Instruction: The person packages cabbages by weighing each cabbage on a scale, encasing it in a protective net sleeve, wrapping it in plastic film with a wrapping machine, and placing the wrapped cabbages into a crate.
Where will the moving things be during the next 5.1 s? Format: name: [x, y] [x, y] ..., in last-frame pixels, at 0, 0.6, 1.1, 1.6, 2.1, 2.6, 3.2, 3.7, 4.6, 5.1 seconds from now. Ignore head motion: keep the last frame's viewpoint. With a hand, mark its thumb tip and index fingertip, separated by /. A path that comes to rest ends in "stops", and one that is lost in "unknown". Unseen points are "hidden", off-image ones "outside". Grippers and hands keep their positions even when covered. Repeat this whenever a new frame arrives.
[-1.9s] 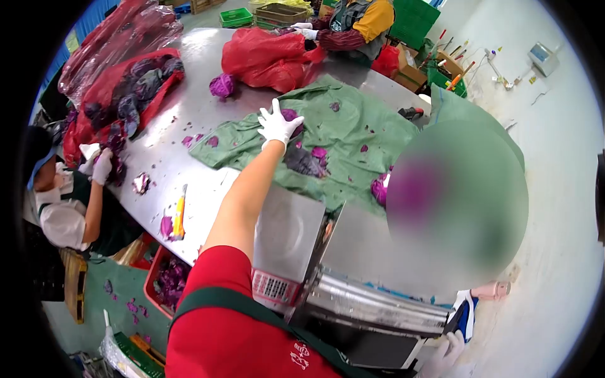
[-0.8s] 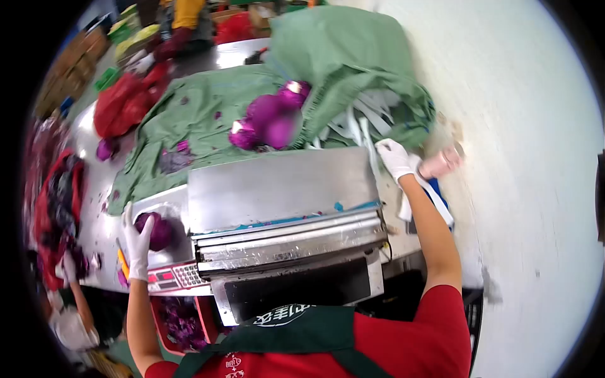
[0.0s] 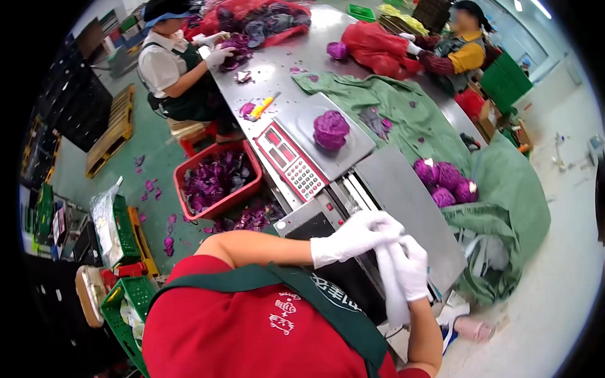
purple cabbage: [331, 130] [331, 130] [331, 130] [309, 147] [342, 266] [423, 229] [425, 221] [425, 221] [353, 282] [320, 299]
white foam net sleeve: [390, 279] [315, 254] [330, 117] [308, 145] [341, 265] [420, 229] [423, 221] [423, 221] [352, 282] [319, 299]
clear plastic film: hidden hidden hidden hidden hidden hidden [395, 250] [443, 217] [355, 279] [317, 299]
left hand: [395, 236]/[398, 224] [336, 179]/[331, 180] [309, 98]/[304, 102] [304, 115]/[323, 131] [349, 200]/[361, 207] [439, 201]/[438, 209] [359, 203]/[378, 211] [413, 203]/[437, 170] [335, 268]/[338, 254] [287, 257]/[284, 265]
right hand: [392, 242]/[394, 245] [349, 202]/[348, 209] [355, 127]/[357, 125] [339, 143]/[337, 143] [379, 260]/[361, 244] [452, 219]/[452, 215] [421, 297]/[418, 287] [480, 251]/[482, 243] [368, 308]/[355, 303] [346, 326]/[337, 331]

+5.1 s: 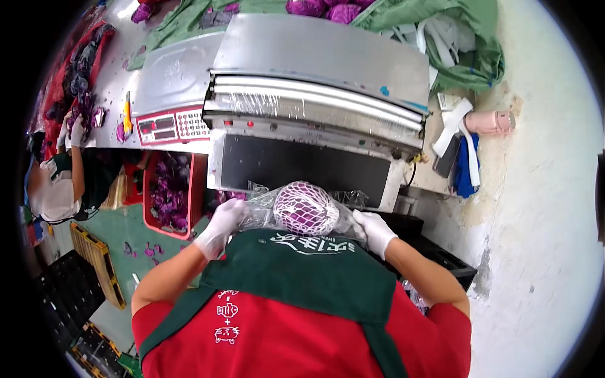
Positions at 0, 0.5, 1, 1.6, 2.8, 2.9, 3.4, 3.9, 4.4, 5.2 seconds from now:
purple cabbage: [304, 208] [278, 236] [243, 273] [405, 303] hidden hidden hidden hidden hidden hidden
purple cabbage: [306, 7] [306, 7] [306, 7] hidden outside outside [165, 69] [160, 76] [154, 77] [154, 77]
white foam net sleeve: [304, 208] [279, 236] [242, 269] [405, 303] hidden hidden hidden hidden hidden hidden
white foam net sleeve: [452, 127] [452, 127] [452, 127] [452, 127] [452, 127] [452, 127] [447, 116] [409, 151] [304, 198] [142, 96]
clear plastic film: [302, 210] [279, 234] [245, 276] [404, 302] hidden hidden hidden hidden hidden hidden
left hand: [242, 200]/[248, 209] [277, 188]/[274, 186] [286, 226]/[292, 215] [397, 254]/[401, 245] outside outside [173, 71]/[171, 35] [156, 56]/[136, 53] [220, 149]/[222, 142] [123, 104]/[128, 106]
right hand: [353, 210]/[350, 221] [293, 197]/[293, 201] [326, 263]/[311, 223] [420, 306]/[416, 294] [458, 190]/[459, 186] [460, 163]/[460, 160] [448, 114]/[448, 107] [400, 118]/[401, 119] [261, 157]/[256, 163] [165, 83]/[173, 77]

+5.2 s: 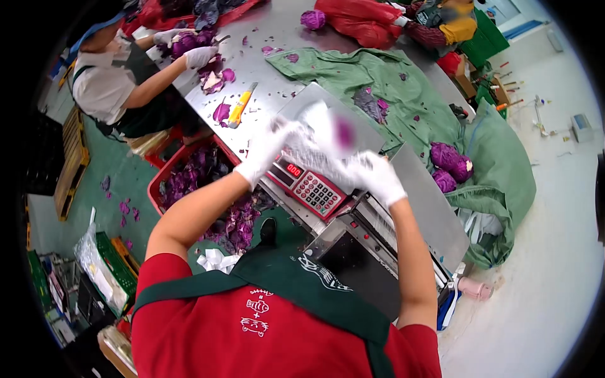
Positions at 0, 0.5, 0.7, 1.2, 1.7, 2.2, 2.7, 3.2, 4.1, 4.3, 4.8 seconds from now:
purple cabbage: [336, 132] [327, 167] [336, 218] [394, 311] [450, 234] [439, 233] [444, 230] [444, 230] [436, 266] [400, 294] [393, 292]
white foam net sleeve: [317, 142] [326, 159] [339, 222] [398, 308] [447, 239] [437, 238] [440, 233] [440, 233] [434, 266] [400, 294] [392, 291]
clear plastic film: hidden hidden hidden hidden hidden hidden [417, 261] [417, 260] [433, 262] [399, 286] [391, 291]
left hand: [294, 126]/[290, 129] [316, 138]/[331, 140] [319, 174]/[349, 198] [416, 275]/[424, 266] [471, 224]/[467, 219] [453, 224]/[448, 215] [387, 222]/[405, 224] [400, 226]/[403, 225] [446, 251]/[424, 263] [413, 273]/[390, 302] [371, 279]/[364, 285]
right hand: [354, 165]/[357, 162] [363, 152]/[355, 150] [383, 225]/[368, 233] [426, 292]/[407, 283] [469, 226]/[462, 218] [463, 224]/[452, 219] [442, 288]/[443, 281] [437, 283]/[437, 282] [439, 286]/[430, 265] [409, 306]/[393, 300] [399, 316]/[393, 313]

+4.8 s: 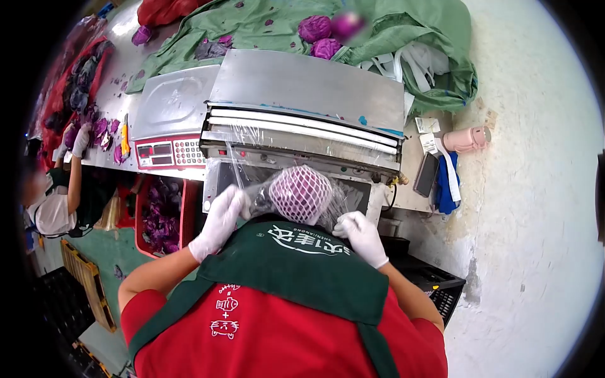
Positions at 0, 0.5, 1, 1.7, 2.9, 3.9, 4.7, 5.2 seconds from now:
purple cabbage: [301, 195] [297, 238] [275, 267] [378, 344] hidden hidden hidden hidden
purple cabbage: [315, 29] [315, 29] [315, 29] [315, 29] [319, 28] [197, 28] [164, 82] [164, 82]
white foam net sleeve: [301, 195] [297, 238] [275, 267] [376, 342] hidden hidden hidden hidden
white foam net sleeve: [451, 174] [451, 174] [451, 174] [451, 174] [451, 174] [451, 153] [334, 199] [330, 233]
clear plastic film: [299, 195] [297, 238] [275, 267] [376, 342] hidden hidden hidden hidden
left hand: [244, 195]/[246, 206] [282, 233]/[281, 233] [280, 223]/[286, 228] [378, 335]/[383, 316] [328, 20]/[306, 1] [202, 27]/[193, 9] [288, 148]/[298, 141] [263, 175]/[264, 167]
right hand: [342, 220]/[339, 220] [309, 239]/[308, 236] [253, 223]/[253, 210] [385, 345]/[396, 325] [436, 309]/[441, 313] [454, 157]/[453, 159] [318, 179]/[314, 187] [271, 170]/[263, 149]

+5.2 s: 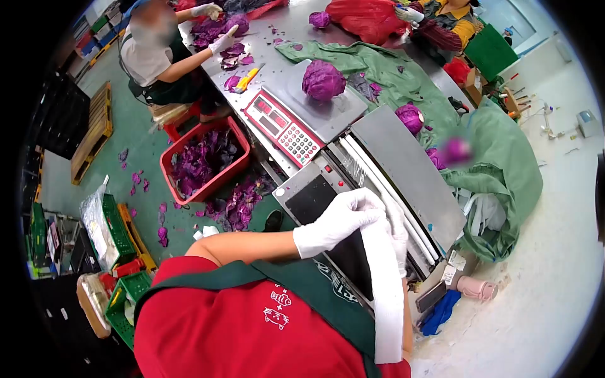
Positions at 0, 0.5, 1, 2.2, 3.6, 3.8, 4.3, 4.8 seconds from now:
purple cabbage: [323, 81] [323, 81] [323, 81] [281, 169] [434, 187] [431, 194] stops
white foam net sleeve: [384, 283] [339, 171] [334, 58] [285, 162] [434, 190] [430, 195] [436, 195] [436, 195]
left hand: [379, 215]/[381, 210] [325, 148]/[332, 149] [309, 48]/[304, 53] [299, 120]/[317, 144] [436, 187]/[449, 166] [436, 163]/[437, 158] [391, 162]/[415, 157] [378, 174]/[380, 175]
right hand: [383, 216]/[383, 198] [361, 123]/[360, 120] [359, 56]/[362, 66] [293, 131]/[291, 127] [453, 184]/[454, 173] [462, 196]/[451, 188] [450, 235]/[460, 224] [433, 259]/[434, 260]

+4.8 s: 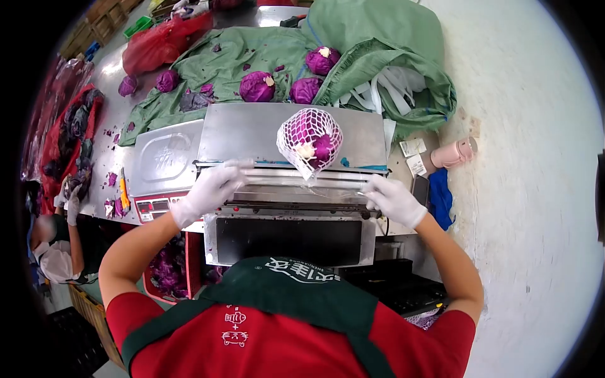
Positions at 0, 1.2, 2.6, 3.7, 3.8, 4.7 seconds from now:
purple cabbage: [310, 139] [304, 241] [267, 321] [394, 374] [390, 375] hidden
white foam net sleeve: [309, 143] [303, 241] [265, 322] [394, 374] [390, 375] hidden
clear plastic film: [304, 190] [298, 240] [265, 322] [394, 374] [390, 375] hidden
left hand: [240, 185]/[243, 182] [261, 257]/[266, 240] [274, 286]/[276, 286] [345, 291]/[346, 288] [332, 277]/[334, 272] [255, 70]/[255, 69]
right hand: [367, 196]/[369, 196] [333, 256]/[321, 250] [269, 289]/[263, 276] [406, 373]/[399, 367] [407, 372]/[400, 367] [449, 291]/[451, 288]

